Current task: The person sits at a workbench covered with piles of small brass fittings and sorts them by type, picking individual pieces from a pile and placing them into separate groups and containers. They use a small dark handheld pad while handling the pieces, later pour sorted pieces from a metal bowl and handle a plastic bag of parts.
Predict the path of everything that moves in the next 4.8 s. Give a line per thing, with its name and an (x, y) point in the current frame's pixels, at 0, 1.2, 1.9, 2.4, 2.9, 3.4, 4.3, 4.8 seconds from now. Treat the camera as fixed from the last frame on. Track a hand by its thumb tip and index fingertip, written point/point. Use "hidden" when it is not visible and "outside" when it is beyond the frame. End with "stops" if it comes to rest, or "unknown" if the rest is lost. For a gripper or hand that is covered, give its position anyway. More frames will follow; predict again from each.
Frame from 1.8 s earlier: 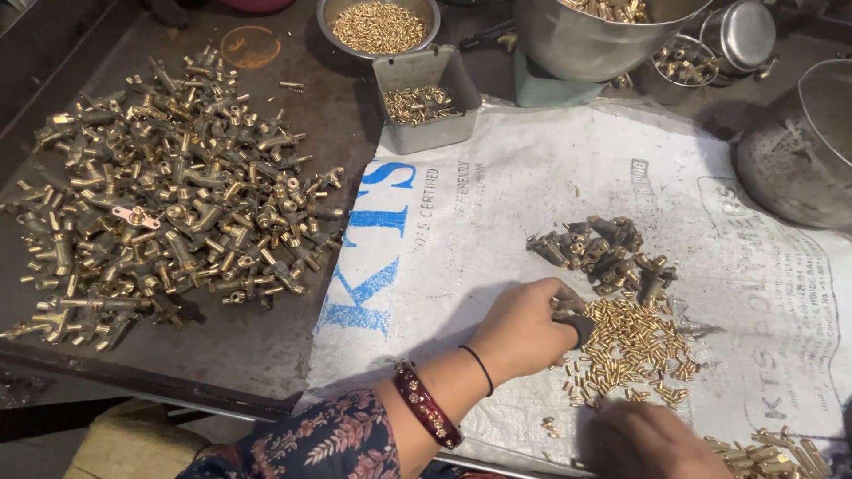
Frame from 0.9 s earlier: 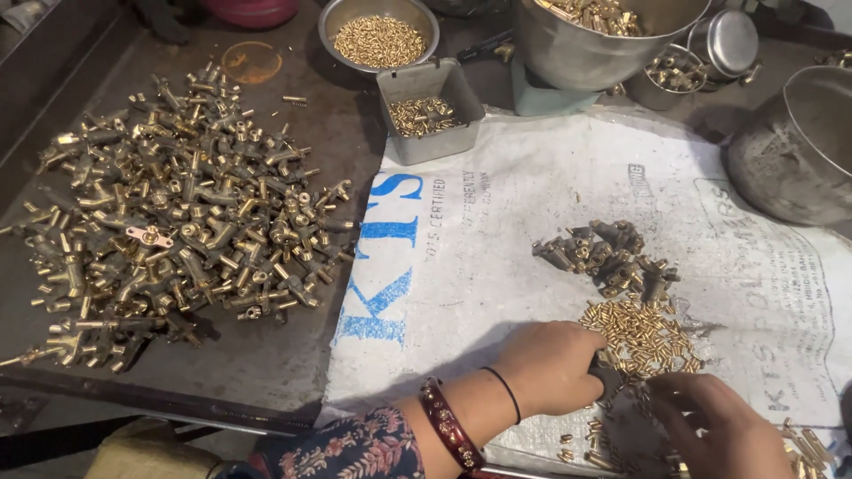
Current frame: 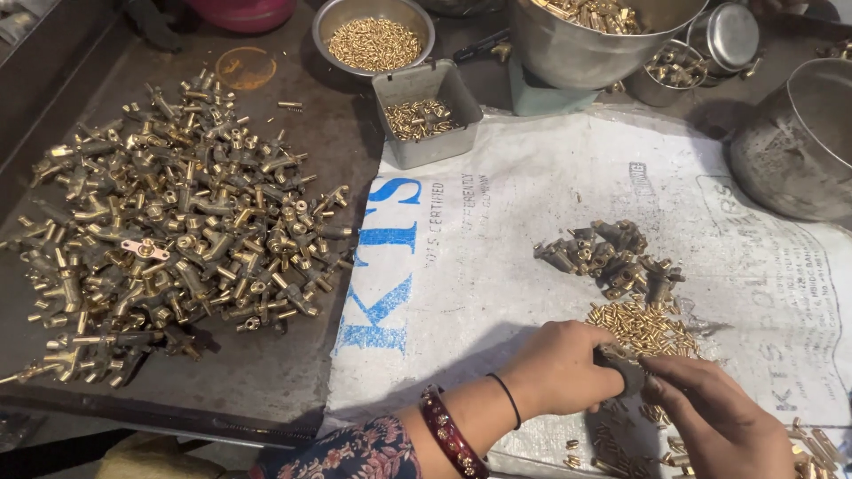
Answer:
small dark pad: (627, 377) (632, 401) (635, 401) (619, 369) (619, 372) (622, 369) (626, 356) (631, 377)
brass valve fitting: (616, 355) (631, 377) (630, 377) (614, 346) (613, 349) (616, 344) (613, 331) (630, 353)
left hand: (618, 377)/(613, 375) (622, 406)/(630, 390) (630, 403)/(636, 384) (621, 368)/(626, 338) (623, 370)/(623, 344) (623, 370)/(623, 335) (623, 353)/(614, 339) (625, 374)/(632, 346)
right hand: (658, 389)/(650, 365) (669, 390)/(672, 368) (665, 395)/(661, 373) unknown

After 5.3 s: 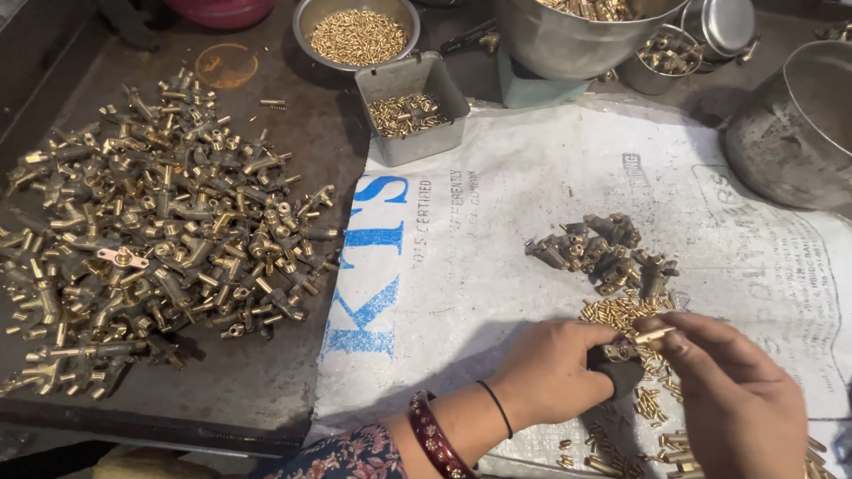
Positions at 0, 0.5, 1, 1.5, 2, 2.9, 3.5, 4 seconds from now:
small dark pad: (620, 374) (634, 365) (580, 291) (569, 297) (571, 307) (599, 347) (593, 374) (606, 397)
brass valve fitting: (618, 351) (600, 347) (583, 343) (568, 339) (567, 350) (581, 326) (601, 355) (598, 365)
left hand: (624, 374)/(618, 361) (620, 378)/(608, 391) (574, 291)/(593, 302) (567, 305)/(582, 331) (577, 309)/(579, 345) (585, 355)/(602, 327) (582, 380)/(605, 357) (600, 393)/(623, 380)
right hand: (679, 351)/(673, 322) (663, 379)/(686, 323) (599, 306)/(601, 295) (610, 335)/(611, 314) (593, 354)/(602, 341) (654, 311)/(657, 293) (635, 371)/(636, 352) (630, 379)/(633, 365)

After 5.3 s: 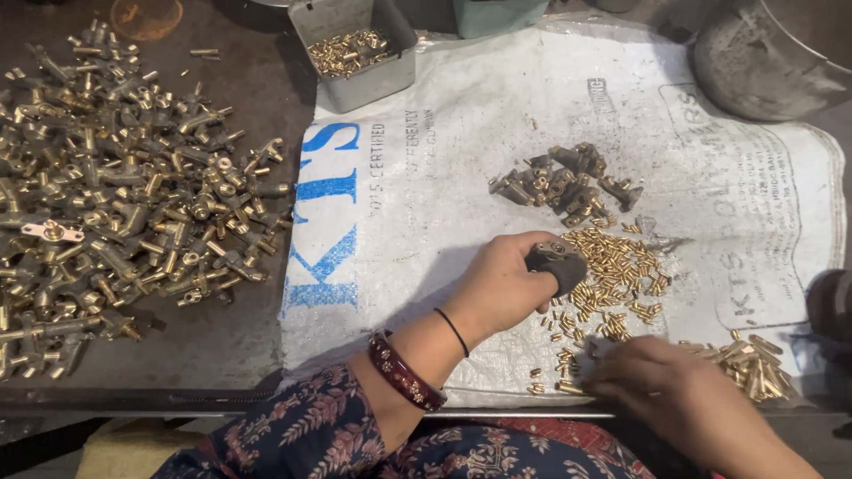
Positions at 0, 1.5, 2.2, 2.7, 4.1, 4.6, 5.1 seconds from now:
small dark pad: (562, 270) (591, 302) (546, 238) (557, 253) (560, 279) (556, 278) (563, 281)
brass valve fitting: (551, 250) (552, 332) (544, 288) (541, 302) (543, 258) stops
left hand: (554, 280)/(574, 258) (588, 311)/(597, 326) (548, 245)/(564, 295) (556, 260)/(566, 289) (563, 281)/(557, 252) (555, 281)/(552, 253) (561, 286)/(557, 257)
right hand: (612, 396)/(603, 375) (607, 304)/(622, 285) (568, 315)/(572, 299) (577, 297)/(587, 284) (653, 431)/(628, 416) (654, 446)/(630, 395) (675, 440)/(648, 395)

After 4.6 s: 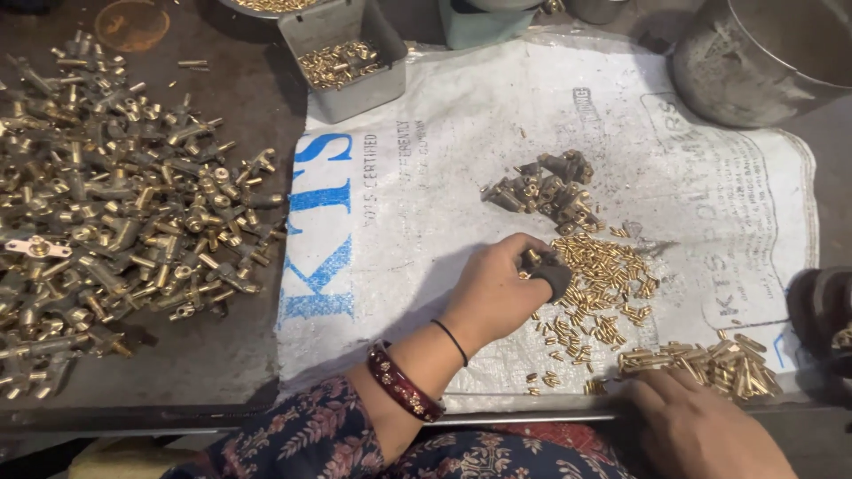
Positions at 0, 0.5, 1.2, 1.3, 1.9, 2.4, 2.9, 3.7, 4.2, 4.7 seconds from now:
small dark pad: (552, 278) (559, 280) (578, 325) (582, 323) (568, 284) (573, 330) (578, 332) (541, 243) (540, 248) (564, 270)
brass valve fitting: (532, 262) (538, 262) (572, 299) (574, 296) (547, 270) (573, 306) (570, 308) (531, 287) (528, 298) (548, 306)
left hand: (551, 281)/(548, 254) (557, 285)/(552, 258) (577, 326)/(594, 296) (578, 326)/(594, 294) (561, 293)/(574, 281) (566, 327)/(594, 303) (566, 330)/(580, 307) (553, 236)/(564, 272) (545, 250)/(561, 279) (563, 272)/(576, 291)
right hand: (650, 442)/(625, 393) (669, 434)/(642, 392) (626, 327)/(616, 302) (619, 320)/(616, 294) (641, 372)/(637, 351) (624, 298)/(618, 278) (612, 307)/(612, 292) (587, 315)/(581, 292) (590, 290)/(593, 273) (575, 300)/(588, 286)

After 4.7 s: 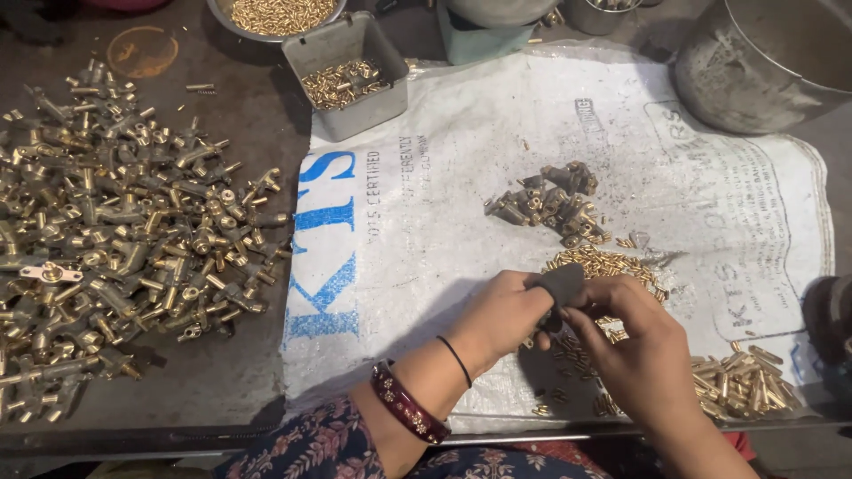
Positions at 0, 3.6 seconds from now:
small dark pad: (560, 285) (439, 362)
left hand: (559, 287)/(573, 306) (432, 375)/(450, 354)
right hand: (572, 315)/(584, 300) (784, 398)/(777, 296)

